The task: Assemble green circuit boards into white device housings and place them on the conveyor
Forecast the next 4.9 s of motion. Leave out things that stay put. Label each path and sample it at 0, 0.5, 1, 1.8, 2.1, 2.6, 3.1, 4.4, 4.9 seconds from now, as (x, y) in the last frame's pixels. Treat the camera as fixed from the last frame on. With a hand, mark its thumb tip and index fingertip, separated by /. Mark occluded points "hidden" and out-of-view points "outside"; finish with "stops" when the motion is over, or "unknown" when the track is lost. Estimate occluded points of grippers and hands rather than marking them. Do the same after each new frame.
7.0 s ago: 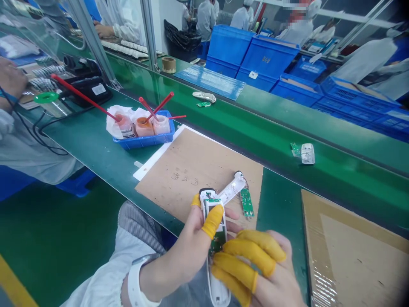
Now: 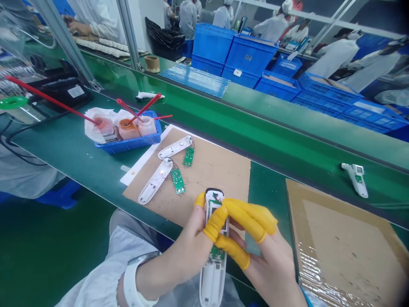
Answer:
white housing with green circuit board: (215, 247) (215, 242) (212, 226) (212, 236) (208, 247) (217, 216) (230, 170) (271, 126) (271, 126)
white housing with green circuit board: (150, 96) (150, 96) (150, 96) (150, 96) (150, 96) (150, 96) (150, 96) hidden (93, 203)
pair of red brushes: (139, 111) (139, 111) (139, 111) (139, 111) (139, 111) (139, 111) (139, 111) (146, 109) (218, 97)
left hand: (228, 208)/(226, 210) (228, 202)/(229, 216) (221, 196)/(223, 207) (228, 206)/(228, 216) (222, 200)/(223, 214) (220, 202)/(228, 207) (228, 183)/(227, 183) unknown
right hand: (228, 237)/(231, 213) (229, 274)/(211, 271) (205, 249)/(198, 231) (241, 276)/(219, 277) (259, 250)/(246, 238) (210, 237)/(207, 207) (217, 207)/(212, 196) (121, 111)/(130, 110) (162, 112)/(163, 116)

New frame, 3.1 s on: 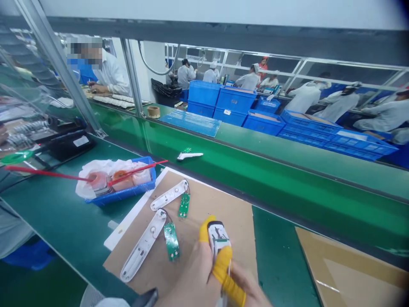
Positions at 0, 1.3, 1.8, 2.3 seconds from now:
white housing with green circuit board: (220, 260) (259, 192) stops
white housing with green circuit board: (190, 155) hidden outside outside
pair of red brushes: (137, 171) (138, 169) (197, 197) (186, 301)
right hand: (215, 293)/(209, 269) (115, 171)/(124, 167) (150, 185)/(152, 185) outside

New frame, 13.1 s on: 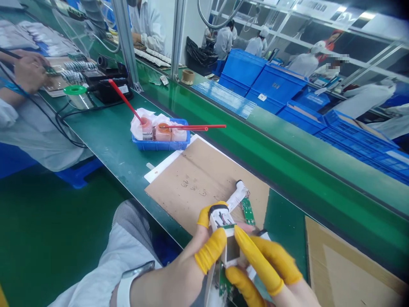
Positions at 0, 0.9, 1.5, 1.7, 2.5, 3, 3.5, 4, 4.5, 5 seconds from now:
white housing with green circuit board: (222, 256) (238, 278) (242, 270) (246, 271) (268, 277) (288, 259) (307, 231) (299, 212) (283, 162) (350, 177)
white housing with green circuit board: (236, 198) (236, 198) (236, 198) (236, 198) (236, 198) (236, 198) (236, 198) (233, 198) (231, 199) (246, 220)
left hand: (210, 221)/(239, 229) (222, 212)/(231, 209) (219, 210)/(239, 214) (227, 212)/(240, 217) (248, 218)/(246, 235) (254, 231)/(251, 242) (266, 206)/(252, 209) (262, 201)/(252, 191) (238, 193)/(236, 196) (249, 216)/(244, 228)
right hand: (233, 268)/(238, 239) (243, 259)/(244, 232) (243, 258)/(240, 237) (247, 258)/(246, 237) (255, 286)/(261, 266) (230, 259)/(235, 224) (250, 233)/(252, 207) (252, 212)/(243, 214) (280, 156)/(278, 158) (294, 243)/(256, 234)

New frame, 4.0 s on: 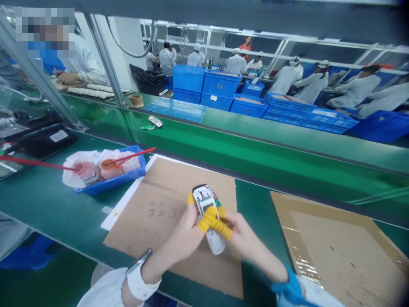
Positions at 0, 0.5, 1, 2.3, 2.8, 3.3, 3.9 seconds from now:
white housing with green circuit board: (209, 218) (236, 153) (255, 161) stops
white housing with green circuit board: (203, 205) (201, 207) (207, 228) (203, 266) (203, 266) (200, 269) (198, 286)
left hand: (210, 206)/(208, 195) (205, 198)/(205, 202) (206, 224)/(211, 236) (213, 291)/(215, 241) (189, 257)/(218, 255) (184, 250)/(209, 241) (189, 232)/(215, 235)
right hand: (205, 221)/(205, 223) (234, 148)/(234, 149) (241, 237)/(220, 238) (216, 283)/(216, 249) unknown

